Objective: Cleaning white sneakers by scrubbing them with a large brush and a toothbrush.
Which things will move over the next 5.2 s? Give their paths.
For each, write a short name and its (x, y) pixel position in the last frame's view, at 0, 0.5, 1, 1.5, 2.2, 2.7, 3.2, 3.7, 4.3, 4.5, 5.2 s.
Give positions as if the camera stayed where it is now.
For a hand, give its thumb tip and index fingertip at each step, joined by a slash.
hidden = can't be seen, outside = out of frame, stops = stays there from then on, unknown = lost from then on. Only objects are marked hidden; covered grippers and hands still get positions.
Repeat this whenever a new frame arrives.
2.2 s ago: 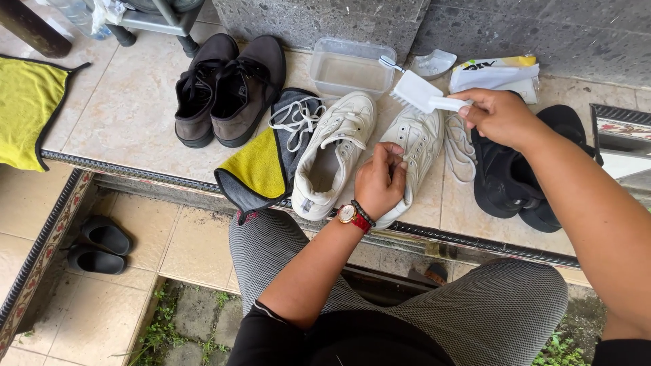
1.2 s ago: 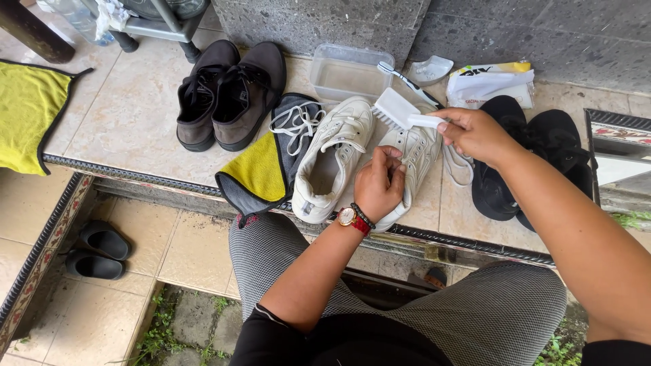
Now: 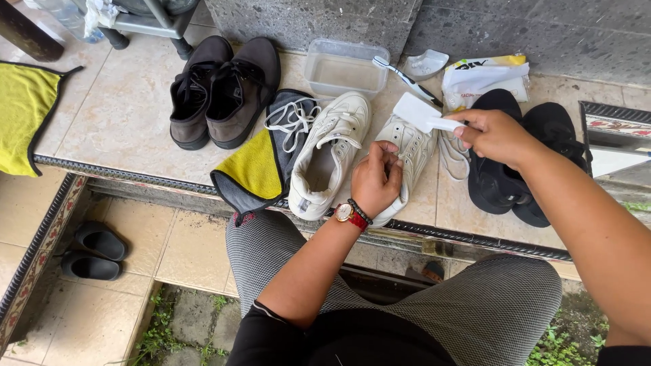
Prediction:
large white scrub brush: (438, 123) (446, 126) (449, 122) (462, 124) (470, 135) (457, 186) (478, 119) (474, 173) (469, 164) (461, 180) (483, 142)
left hand: (399, 164)/(392, 149) (398, 165)/(392, 151) (403, 168)/(393, 151) (398, 166)/(387, 150) (397, 166)/(383, 156) (394, 167)/(378, 160) (390, 169)/(371, 165) (388, 171)/(365, 170) stops
right hand: (459, 132)/(450, 120) (467, 131)/(453, 124) (474, 132)/(464, 118) (473, 140)/(468, 121) (477, 149)/(469, 131) (466, 202)/(459, 179) (484, 130)/(480, 113) (487, 187)/(478, 169) (480, 176)/(471, 158) (470, 192)/(461, 174) (494, 156)/(482, 139)

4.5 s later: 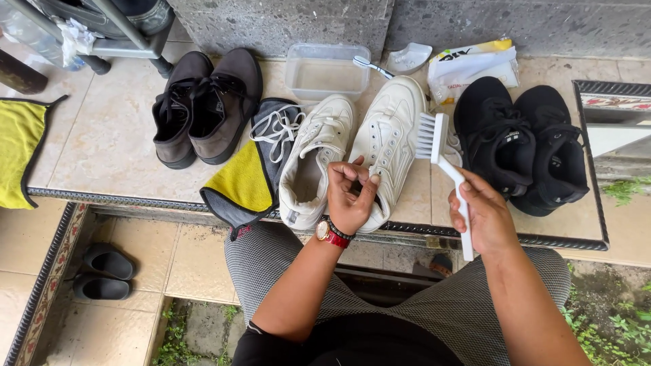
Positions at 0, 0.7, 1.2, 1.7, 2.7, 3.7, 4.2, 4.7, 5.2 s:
large white scrub brush: (454, 175) (472, 135) (479, 165) (468, 140) (434, 217) (439, 153) (434, 198) (438, 209) (431, 225)
left hand: (375, 176)/(351, 177) (375, 178)/(354, 178) (379, 178)/(357, 177) (379, 176)/(357, 174) (381, 166)/(361, 164) (384, 161)/(371, 156) (382, 160)/(373, 153) (393, 205)/(386, 169) (382, 205)/(365, 200)
right hand: (463, 186)/(453, 169) (484, 149)/(471, 131) (492, 176)/(477, 161) (480, 150)/(464, 136) (447, 233)/(433, 215) (445, 166)/(442, 144) (445, 215)/(435, 189) (450, 227)/(438, 199) (447, 247)/(431, 215)

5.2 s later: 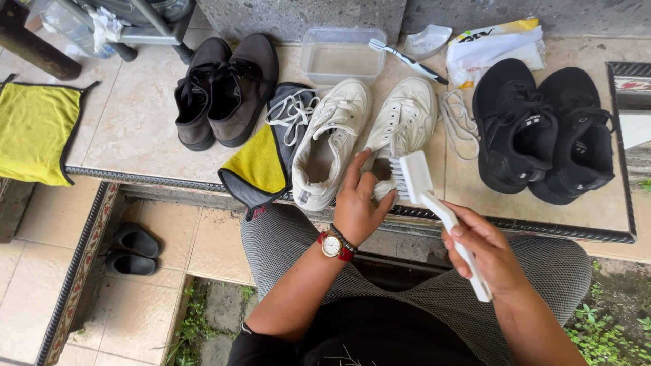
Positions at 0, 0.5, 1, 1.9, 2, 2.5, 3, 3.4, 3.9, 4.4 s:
large white scrub brush: (440, 210) (443, 208) (407, 178) (413, 189) (410, 194) (447, 174) (451, 141) (449, 146) stops
white sneaker without laces: (400, 137) (400, 139) (407, 138) (408, 141) (411, 140) (406, 147) (415, 145) (416, 147) (407, 148) (405, 147)
left hand: (392, 190)/(376, 185) (392, 192)/(361, 174) (391, 190)/(357, 180) (387, 190)/(355, 183) (384, 190)/(355, 182) (382, 179)/(368, 163) (395, 148)/(401, 133) (404, 134)/(410, 129) (393, 118)/(403, 112) (376, 132)/(387, 129)
right hand: (456, 233)/(442, 201) (455, 226)/(439, 200) (422, 195)/(412, 166) (435, 209)/(417, 180) (430, 212)/(411, 185) (463, 192)/(449, 163) (408, 163)/(457, 136) (411, 167)/(454, 143) (415, 166)/(453, 141) (457, 156)/(447, 134)

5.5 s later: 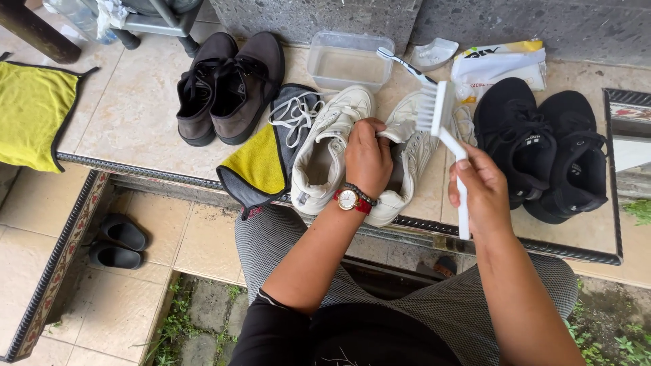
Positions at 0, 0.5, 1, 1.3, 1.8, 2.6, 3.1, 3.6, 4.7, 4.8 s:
large white scrub brush: (454, 147) (460, 141) (435, 156) (429, 160) (450, 141) (434, 160) (440, 146) (442, 156) (441, 155) (443, 147)
left hand: (383, 135)/(379, 132) (381, 136)/(378, 132) (379, 136)/(377, 133) (377, 136)/(376, 131) (380, 134)/(377, 132) (385, 138)/(384, 142) (388, 138)/(383, 143) (388, 137)/(381, 143) (392, 140)/(387, 144) (393, 142)/(390, 145)
right hand: (461, 163)/(457, 142) (464, 158)/(464, 137) (441, 169)/(437, 148) (438, 174)/(431, 153) (455, 157)/(455, 135) (444, 177)/(436, 155) (446, 162)/(448, 140) (450, 172)/(444, 149) (450, 173)/(444, 149) (448, 165)/(448, 143)

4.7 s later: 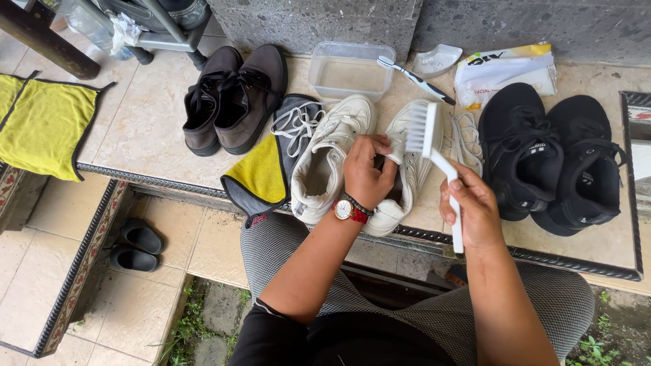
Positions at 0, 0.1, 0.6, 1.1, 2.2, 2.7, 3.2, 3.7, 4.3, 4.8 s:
large white scrub brush: (444, 166) (446, 157) (452, 149) (442, 151) (437, 140) (434, 149) (425, 152) (431, 134) (437, 128) (441, 126)
left hand: (392, 151)/(386, 155) (393, 153)/(389, 156) (399, 158)/(387, 143) (403, 163)/(398, 136) (388, 162)/(394, 167) (398, 174)/(400, 179) (403, 176)/(406, 183) (393, 179)/(410, 182) (408, 174)/(404, 178) (403, 183)/(415, 185)
right hand: (453, 184)/(447, 159) (451, 175)/(451, 152) (456, 168)/(454, 145) (449, 165)/(444, 145) (458, 143)/(442, 133) (455, 152)/(439, 143) (451, 151)/(433, 142) (452, 141)/(439, 127) (467, 130)/(447, 119) (457, 125)/(445, 119)

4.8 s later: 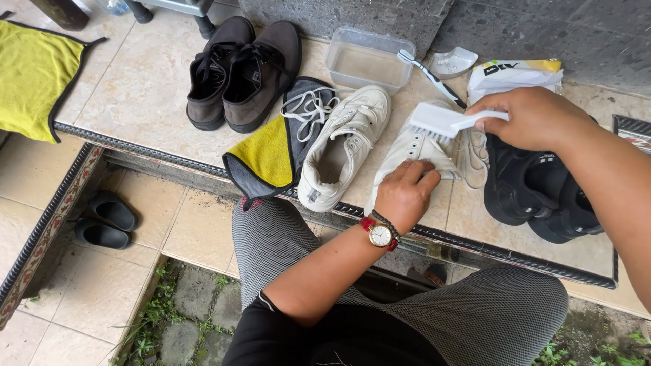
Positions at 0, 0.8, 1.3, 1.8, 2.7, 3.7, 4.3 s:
large white scrub brush: (464, 122) (445, 137) (455, 120) (463, 113) (462, 150) (465, 154) (473, 160)
left hand: (421, 175)/(434, 177) (424, 173)/(435, 178) (421, 170)/(433, 177) (410, 173)/(424, 173) (406, 169)/(413, 170) stops
right hand: (482, 123)/(468, 116) (458, 141)/(446, 133) (467, 123)/(457, 116) (479, 117)/(467, 107) (490, 150)/(470, 144) (491, 155)/(471, 148) (502, 162)/(481, 153)

